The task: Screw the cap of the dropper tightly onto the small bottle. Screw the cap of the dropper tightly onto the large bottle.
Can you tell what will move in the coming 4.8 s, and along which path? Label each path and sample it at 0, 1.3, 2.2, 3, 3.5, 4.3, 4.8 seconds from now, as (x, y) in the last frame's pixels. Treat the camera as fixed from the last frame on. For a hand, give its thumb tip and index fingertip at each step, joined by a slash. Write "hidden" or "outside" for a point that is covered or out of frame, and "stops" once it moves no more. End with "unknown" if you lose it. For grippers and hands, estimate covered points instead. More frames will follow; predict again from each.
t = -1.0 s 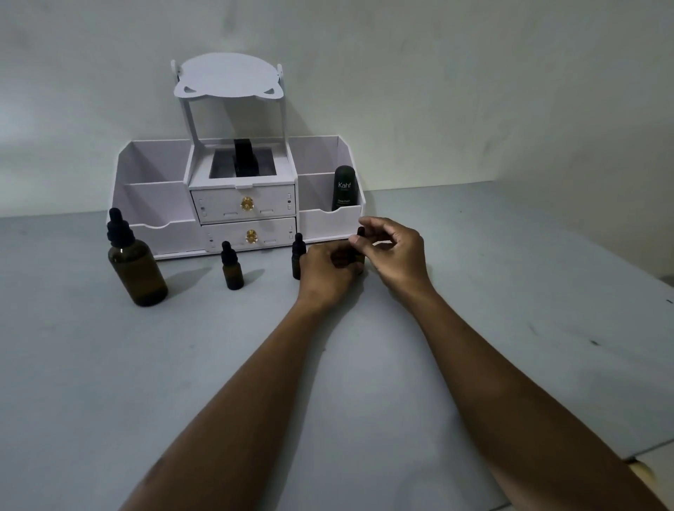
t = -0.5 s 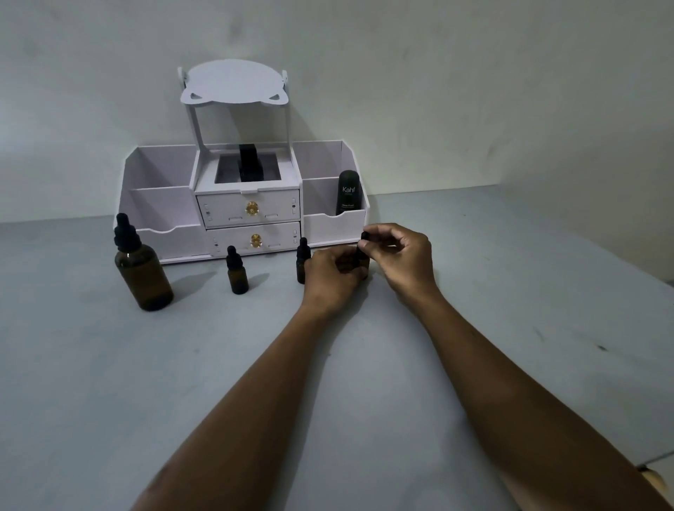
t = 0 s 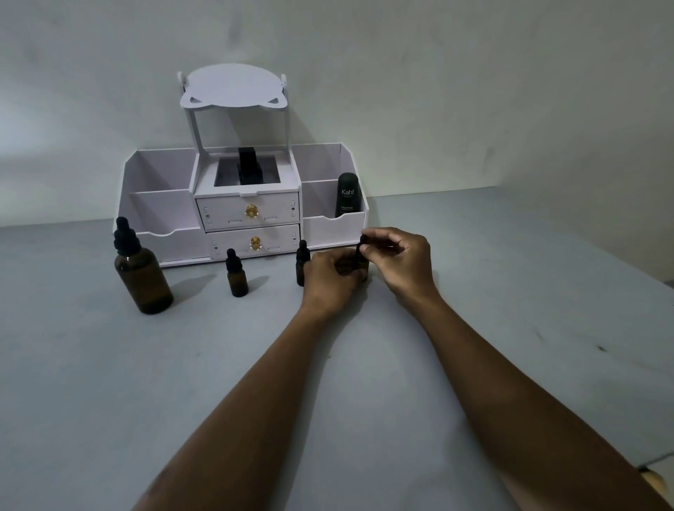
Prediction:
left hand: (363, 271)/(367, 251) (363, 270)/(364, 251) (331, 290)/(320, 257) (139, 289)/(132, 260) stops
right hand: (363, 247)/(365, 232) (363, 248)/(366, 238) (363, 216)/(365, 199) (113, 230)/(113, 210) (122, 229)/(112, 209) (120, 229)/(123, 214) (120, 229)/(125, 215)

